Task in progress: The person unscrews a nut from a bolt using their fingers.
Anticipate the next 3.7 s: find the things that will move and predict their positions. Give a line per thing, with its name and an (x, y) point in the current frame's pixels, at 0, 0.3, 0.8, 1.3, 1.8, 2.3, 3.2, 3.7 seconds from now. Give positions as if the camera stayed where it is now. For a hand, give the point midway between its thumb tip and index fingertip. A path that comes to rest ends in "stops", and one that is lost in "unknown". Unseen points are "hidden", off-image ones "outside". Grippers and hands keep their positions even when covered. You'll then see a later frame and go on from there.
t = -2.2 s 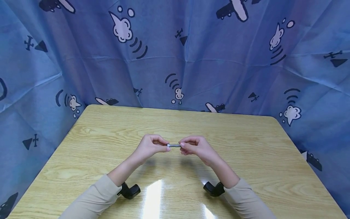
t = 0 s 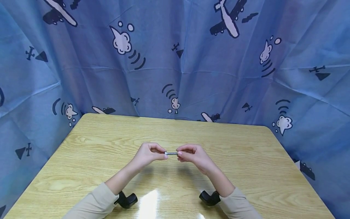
silver metal bolt: (171, 153) (171, 153) (171, 152) (170, 151) (168, 156) (166, 162) stops
small metal hex nut: (178, 153) (179, 153) (180, 152) (183, 151) (186, 159) (187, 162) stops
left hand: (173, 154) (173, 154) (173, 153) (171, 153) (170, 157) (169, 162) stops
right hand: (183, 152) (184, 152) (184, 152) (188, 152) (191, 160) stops

